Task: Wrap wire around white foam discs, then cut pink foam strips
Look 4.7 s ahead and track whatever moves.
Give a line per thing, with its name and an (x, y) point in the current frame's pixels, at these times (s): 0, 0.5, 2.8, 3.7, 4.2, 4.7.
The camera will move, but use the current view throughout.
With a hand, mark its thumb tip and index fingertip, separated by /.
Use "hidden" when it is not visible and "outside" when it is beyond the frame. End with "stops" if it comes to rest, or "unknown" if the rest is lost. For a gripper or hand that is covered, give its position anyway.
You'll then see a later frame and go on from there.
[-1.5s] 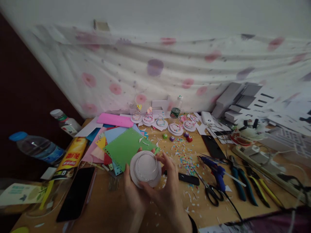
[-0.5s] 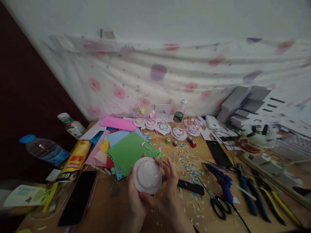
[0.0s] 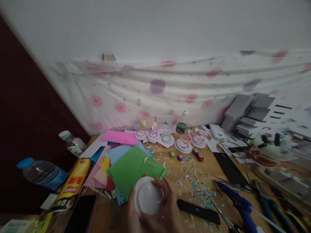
large white foam disc: (148, 197) (122, 168) (117, 172) stops
small white foam disc: (150, 197) (151, 179) (145, 187) (145, 187) (145, 187) hidden
pink foam sheet roll: (120, 137) (120, 137) outside outside outside outside
left hand: (138, 185)/(146, 177) (128, 168)/(127, 160) outside/(166, 221) outside unknown
right hand: (143, 212)/(164, 180) (152, 187)/(162, 162) outside outside outside (199, 214)/(192, 210)

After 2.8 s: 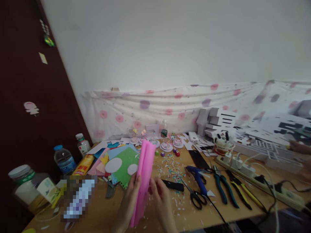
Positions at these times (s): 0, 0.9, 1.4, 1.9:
pink foam sheet roll: (143, 181) (150, 196) (141, 195) (132, 185)
left hand: (141, 174)/(142, 171) (135, 204)/(132, 202) unknown
right hand: (152, 179)/(147, 186) (175, 190)/(173, 193) (169, 185)/(167, 189) (162, 170)/(162, 176)

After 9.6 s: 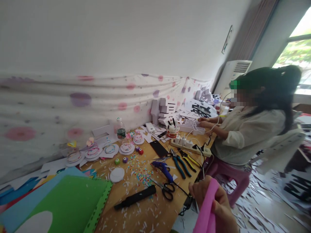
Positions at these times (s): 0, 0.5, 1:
pink foam sheet roll: (207, 210) (210, 217) outside
stack of colored paper with green top sheet: (66, 204) (66, 204) (52, 222)
right hand: (212, 200)/(206, 199) (217, 210)/(211, 207) (220, 217)/(214, 212)

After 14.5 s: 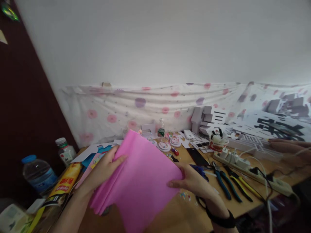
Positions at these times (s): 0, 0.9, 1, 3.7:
pink foam sheet roll: (138, 181) outside outside hidden
left hand: (128, 154)/(129, 151) (115, 199)/(117, 188) (113, 196)/(117, 186) unknown
right hand: (167, 187)/(163, 175) (201, 211)/(193, 200) (200, 212)/(193, 202) (166, 192)/(170, 175)

